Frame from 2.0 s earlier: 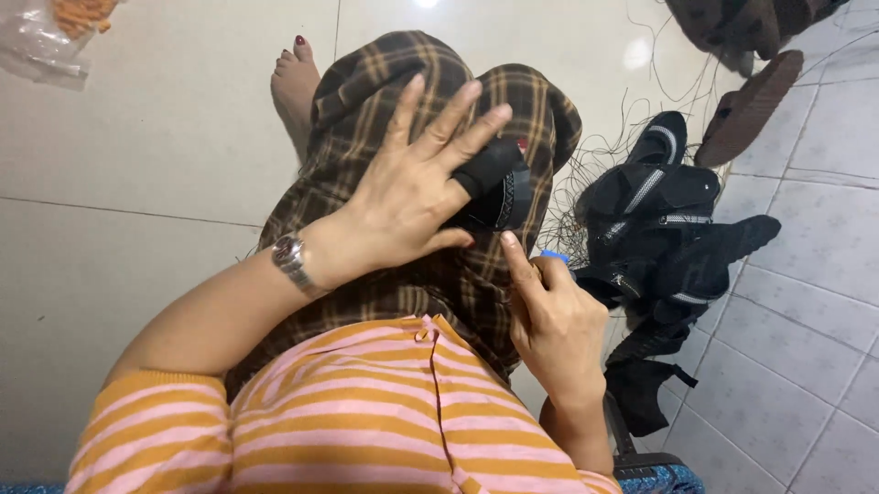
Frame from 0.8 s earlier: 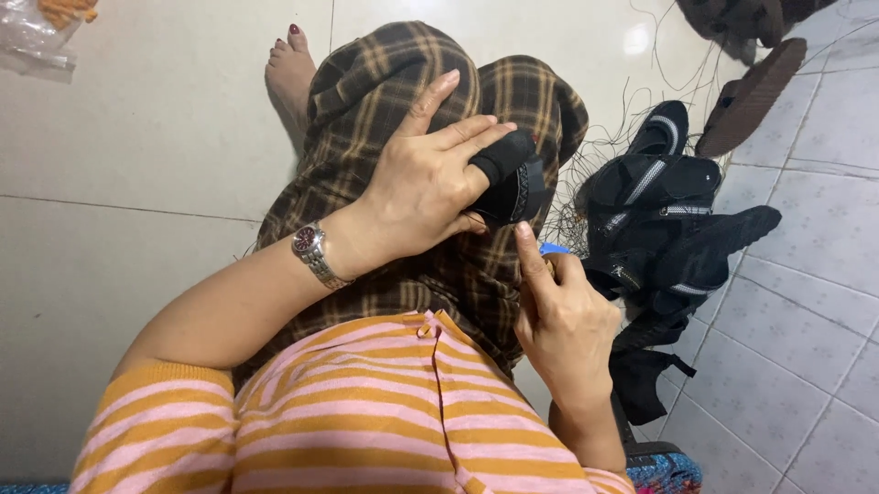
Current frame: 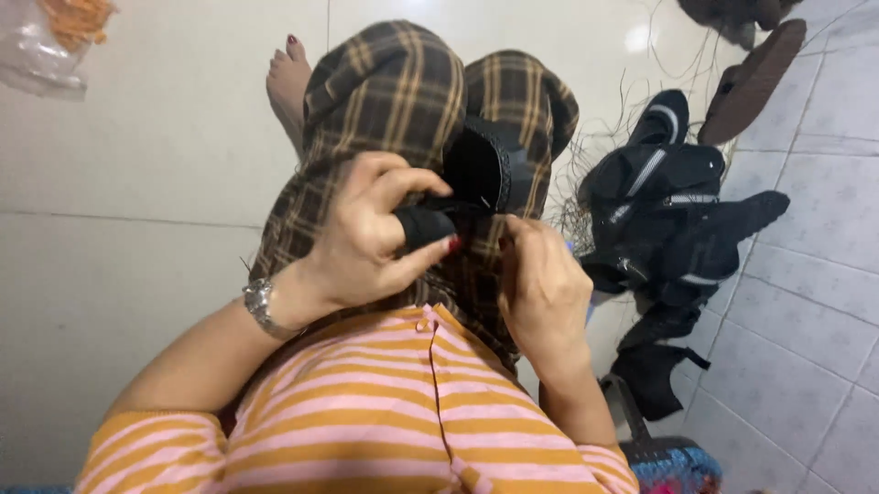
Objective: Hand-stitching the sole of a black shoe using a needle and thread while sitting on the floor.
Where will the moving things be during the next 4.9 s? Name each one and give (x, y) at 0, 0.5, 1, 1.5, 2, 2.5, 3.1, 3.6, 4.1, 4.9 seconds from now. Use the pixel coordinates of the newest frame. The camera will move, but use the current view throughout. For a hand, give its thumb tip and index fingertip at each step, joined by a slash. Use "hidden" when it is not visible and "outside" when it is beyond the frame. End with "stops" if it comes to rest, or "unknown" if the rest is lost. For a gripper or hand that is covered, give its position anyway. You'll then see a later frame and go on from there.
wooden-handled stitching awl: (505, 228) (498, 237) (502, 224) (535, 279) (543, 267) (545, 264) (547, 261) (530, 236) (539, 233) (543, 241)
black stitching thread: (470, 210) (482, 231) (485, 215) (502, 250) (498, 248) (473, 236) (501, 234) (493, 214) (438, 195) hidden
left hand: (451, 242)/(442, 230) (466, 242)/(472, 218) (468, 234)/(468, 211) (460, 239)/(480, 202) (473, 215)/(487, 161) (433, 231)/(453, 191) (468, 217)/(426, 218) (474, 187)/(452, 191) (115, 67)/(88, 82) (486, 206)/(488, 141)
right hand: (507, 239)/(505, 217) (506, 236)/(500, 219) (510, 238)/(501, 219) (554, 324)/(532, 260) (504, 269)/(510, 266) (482, 252)/(489, 236) (521, 246)/(549, 217) (493, 225)/(496, 233) (539, 256)/(521, 213) (543, 264)/(519, 198)

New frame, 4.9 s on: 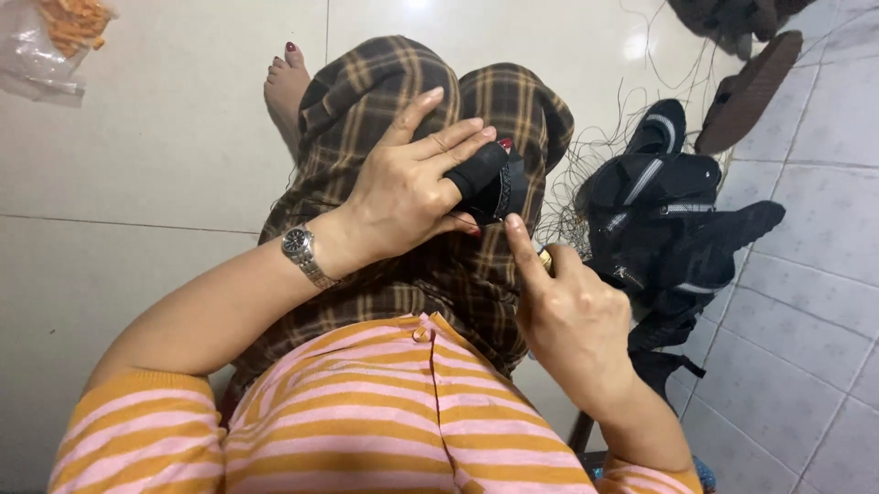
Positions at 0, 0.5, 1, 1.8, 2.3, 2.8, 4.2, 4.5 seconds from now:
black shoe: (497, 187) (492, 186) (480, 192) (479, 198) (492, 200) (476, 193) stops
wooden-handled stitching awl: (541, 258) (517, 255) (492, 251) (526, 300) (551, 292) (781, 357) (546, 265) (543, 265)
black stitching thread: hidden hidden (473, 243) (486, 278) (492, 267) (447, 225) (442, 213) hidden
left hand: (485, 222)/(487, 159) (468, 212)/(471, 176) (456, 253)/(459, 227) (468, 250)/(473, 217) (453, 263)/(445, 247) (112, 78)/(82, 72) (188, 135)/(144, 115) (423, 223)/(365, 83)
right hand: (541, 281)/(518, 216) (517, 260)/(507, 223) (502, 264)/(494, 246) (483, 301)/(494, 284) (531, 291)/(519, 281) (761, 366)/(843, 359) (536, 282)/(510, 237) (533, 282)/(506, 237)

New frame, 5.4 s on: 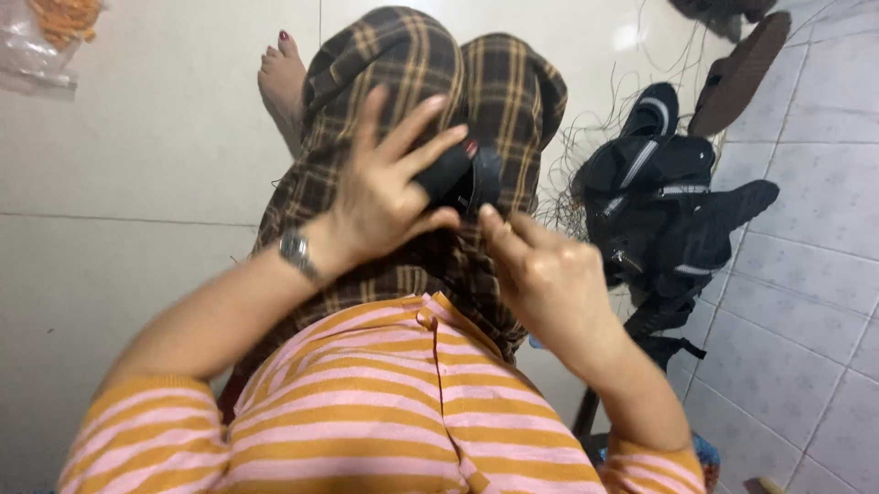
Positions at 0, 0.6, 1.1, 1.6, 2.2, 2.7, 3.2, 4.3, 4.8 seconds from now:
wooden-handled stitching awl: (508, 234) (487, 236) (541, 286) (544, 273) hidden hidden (527, 250) (535, 245) (529, 239)
black stitching thread: hidden (471, 232) (494, 262) (491, 257) (455, 242) (449, 213) (477, 232) hidden hidden
left hand: (473, 212)/(453, 177) (456, 247)/(459, 221) (467, 232)/(470, 196) (475, 236)/(479, 200) (439, 243)/(429, 222) (403, 223)/(415, 187) (461, 207)/(455, 200) (461, 238)/(469, 136) (473, 222)/(453, 182)
right hand: (506, 251)/(494, 210) (504, 258)/(492, 232) (499, 283)/(501, 273) (500, 279)/(507, 284) (470, 243)/(463, 238) (608, 244)/(629, 213) (487, 230)/(491, 241) (536, 265)/(499, 213) (529, 251)/(494, 216)

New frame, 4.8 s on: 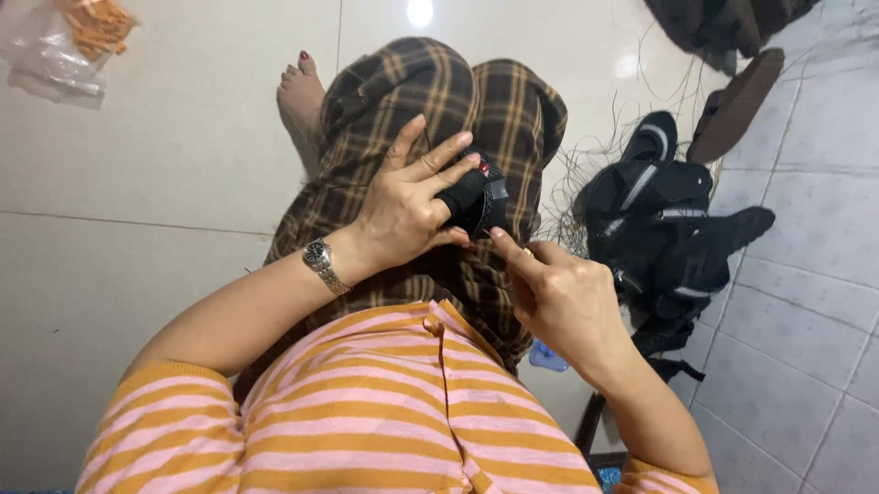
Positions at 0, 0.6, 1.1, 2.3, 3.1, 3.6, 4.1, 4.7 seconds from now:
black shoe: (481, 198) (458, 189) (464, 182) (449, 175) stops
wooden-handled stitching awl: (526, 252) (534, 278) (517, 262) (517, 262) (517, 262) (495, 245) (549, 284) (480, 203)
left hand: (472, 240)/(454, 202) (455, 239)/(454, 165) (429, 217)/(404, 227) (434, 296)/(428, 320) (412, 352)/(386, 340) (428, 303)/(451, 202) (443, 350)/(460, 280) (429, 217)/(420, 204)
right hand: (525, 266)/(493, 233) (512, 238)/(498, 201) (459, 167)/(468, 127) (459, 271)/(423, 246) unknown

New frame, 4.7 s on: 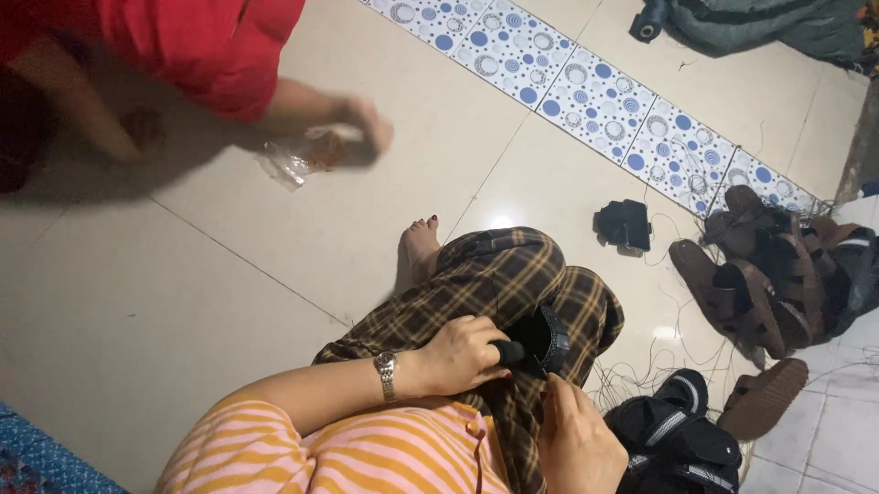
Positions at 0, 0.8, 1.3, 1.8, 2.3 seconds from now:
wooden-handled stitching awl: (549, 377) (596, 389) (596, 393) (597, 396) (574, 387)
left hand: (503, 371)/(499, 359) (515, 397)/(507, 381) (516, 373)/(515, 365) (518, 376)/(502, 368) (514, 373)/(503, 364)
right hand: (552, 406)/(557, 376) (592, 402)/(596, 384) unknown

